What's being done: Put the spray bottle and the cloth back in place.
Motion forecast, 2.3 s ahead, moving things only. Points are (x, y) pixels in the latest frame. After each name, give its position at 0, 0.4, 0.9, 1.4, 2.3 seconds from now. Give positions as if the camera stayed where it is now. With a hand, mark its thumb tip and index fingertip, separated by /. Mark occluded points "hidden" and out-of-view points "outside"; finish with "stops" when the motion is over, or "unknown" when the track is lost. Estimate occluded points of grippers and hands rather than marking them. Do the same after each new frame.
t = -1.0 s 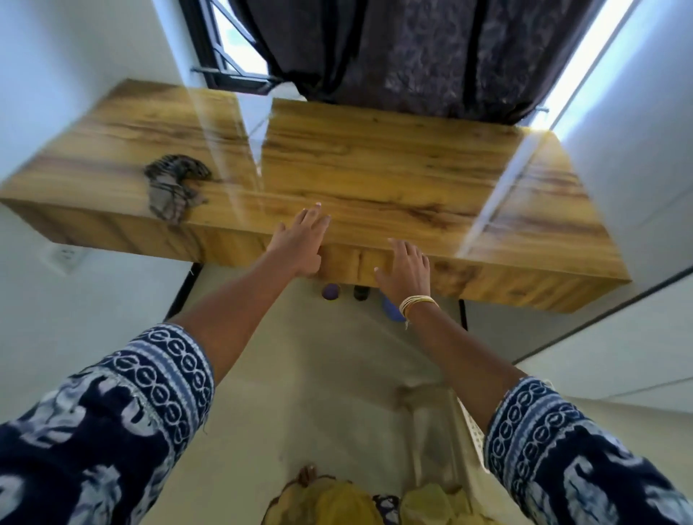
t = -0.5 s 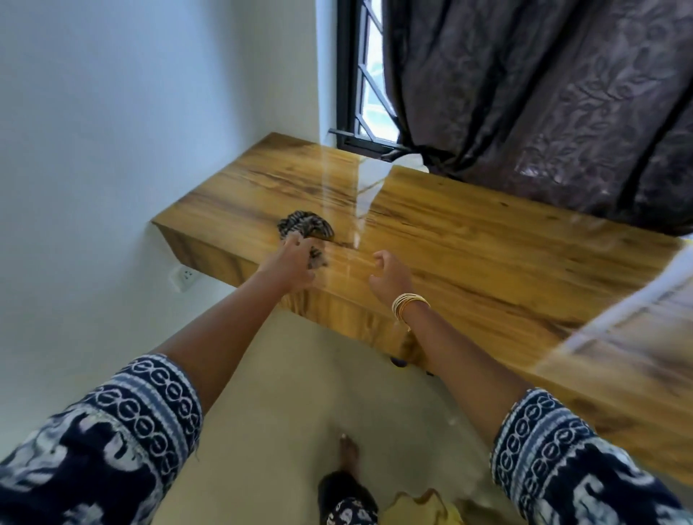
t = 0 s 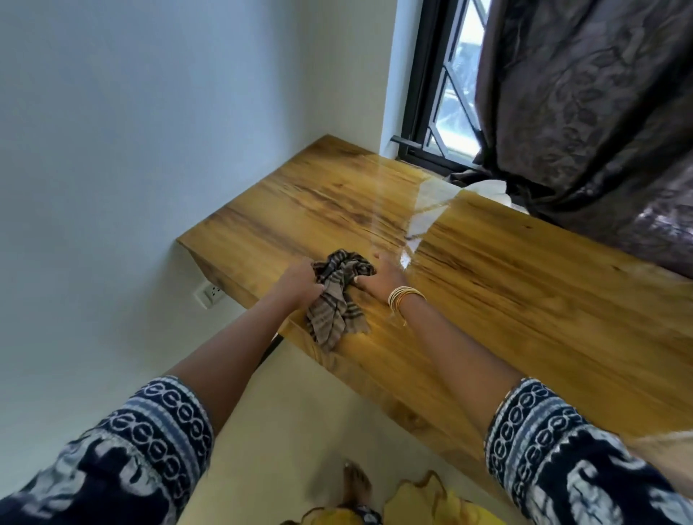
dark checked cloth: (338, 294) (338, 301) (367, 449) outside outside
left hand: (322, 285)/(312, 267) (337, 285)/(326, 286) (334, 390)/(347, 390) outside outside
right hand: (356, 279)/(375, 257) (345, 274)/(345, 274) (363, 411)/(362, 410) outside outside

